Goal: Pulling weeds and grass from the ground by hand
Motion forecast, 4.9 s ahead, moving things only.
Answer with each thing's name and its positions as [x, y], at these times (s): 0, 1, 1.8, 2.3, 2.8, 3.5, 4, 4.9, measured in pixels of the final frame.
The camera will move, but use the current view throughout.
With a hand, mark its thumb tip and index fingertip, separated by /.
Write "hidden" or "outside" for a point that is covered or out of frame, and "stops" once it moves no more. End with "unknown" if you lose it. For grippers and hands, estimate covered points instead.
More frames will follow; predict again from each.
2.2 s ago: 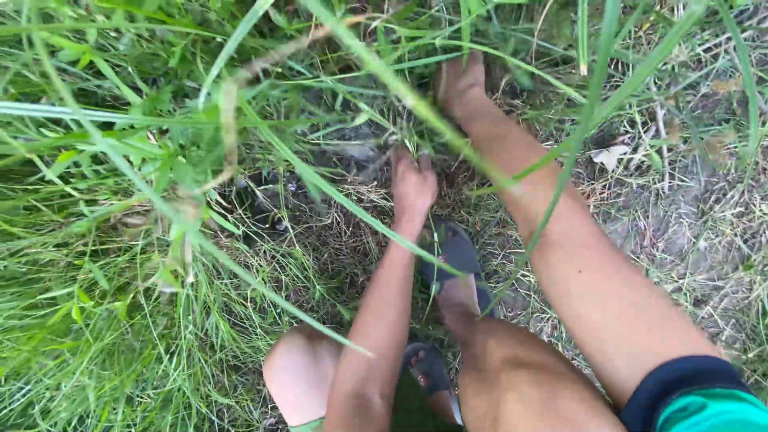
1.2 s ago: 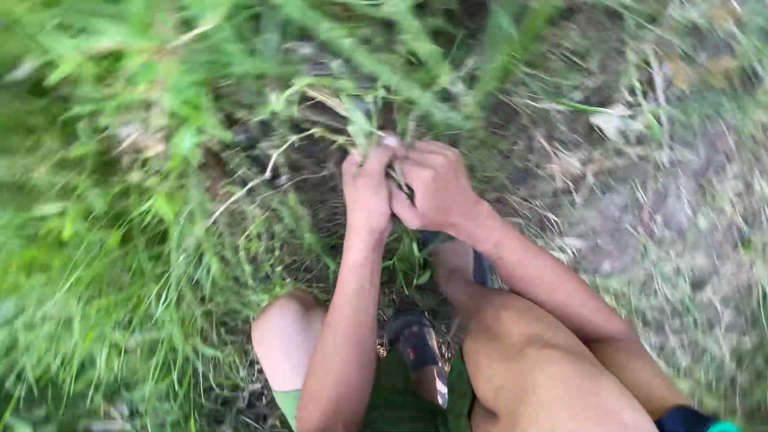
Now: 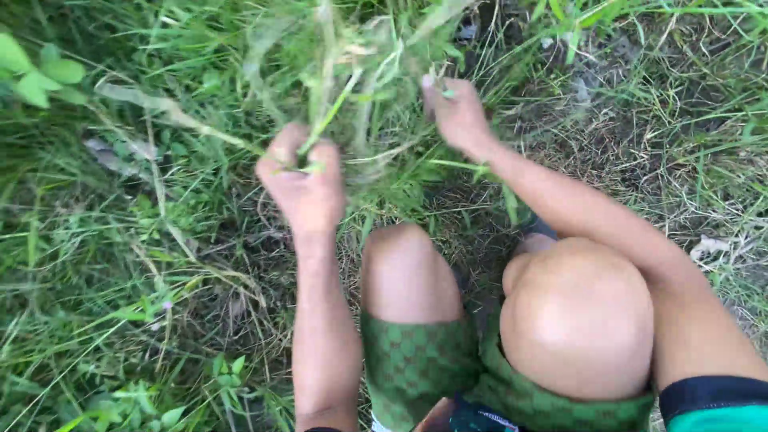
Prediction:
bunch of grass and weeds: [366, 102] [474, 101] [445, 99] [425, 82] [428, 76] [404, 23] [269, 55] [488, 65]
left hand: [310, 142]/[313, 152] [441, 67]/[450, 46] [439, 84]/[442, 69] [409, 81]/[410, 69] [430, 98]/[429, 91] [410, 76]/[408, 28] [318, 127]/[302, 107] [481, 48]/[483, 45]
right hand: [425, 97]/[421, 110] [493, 80]/[487, 84] [457, 79]/[433, 82] [432, 67]/[417, 97] [435, 92]/[417, 93] [405, 107]/[393, 111] [300, 90]/[296, 85] [493, 66]/[485, 66]

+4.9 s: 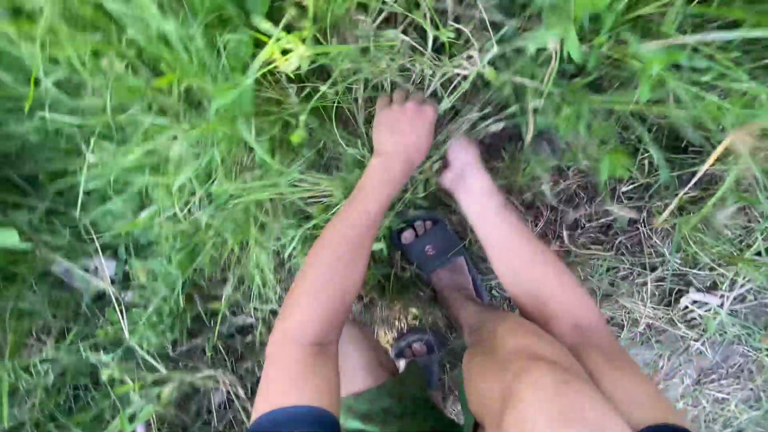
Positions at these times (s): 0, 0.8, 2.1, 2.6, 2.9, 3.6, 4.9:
bunch of grass and weeds: [434, 126] [384, 100] [387, 111] [396, 117] [376, 137] [390, 129] [355, 116]
left hand: [419, 121]/[422, 113] [376, 115]/[372, 115] [400, 132]/[388, 100] [403, 104]/[388, 73] [353, 140]/[330, 158] [415, 120]/[387, 102] [358, 135]/[351, 145]
right hand: [445, 117]/[436, 119] [395, 96]/[361, 108] [397, 109]/[372, 108] [404, 114]/[388, 113] [384, 119]/[370, 126] [407, 118]/[375, 122] [380, 128]/[368, 147]

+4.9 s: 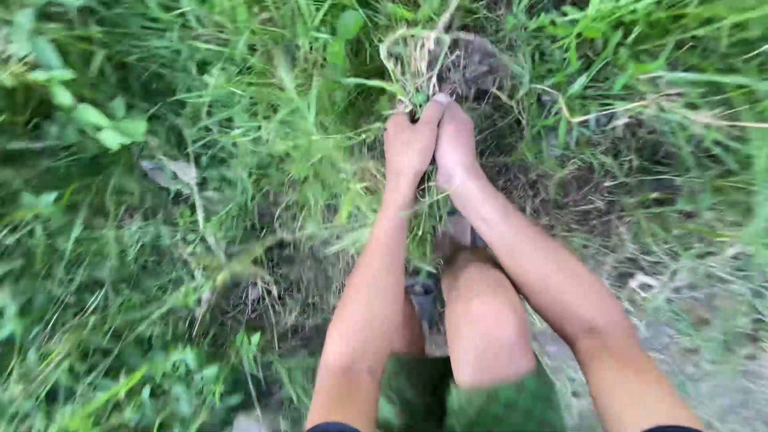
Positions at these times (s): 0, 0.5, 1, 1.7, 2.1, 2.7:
bunch of grass and weeds: [432, 84] hidden hidden outside hidden outside

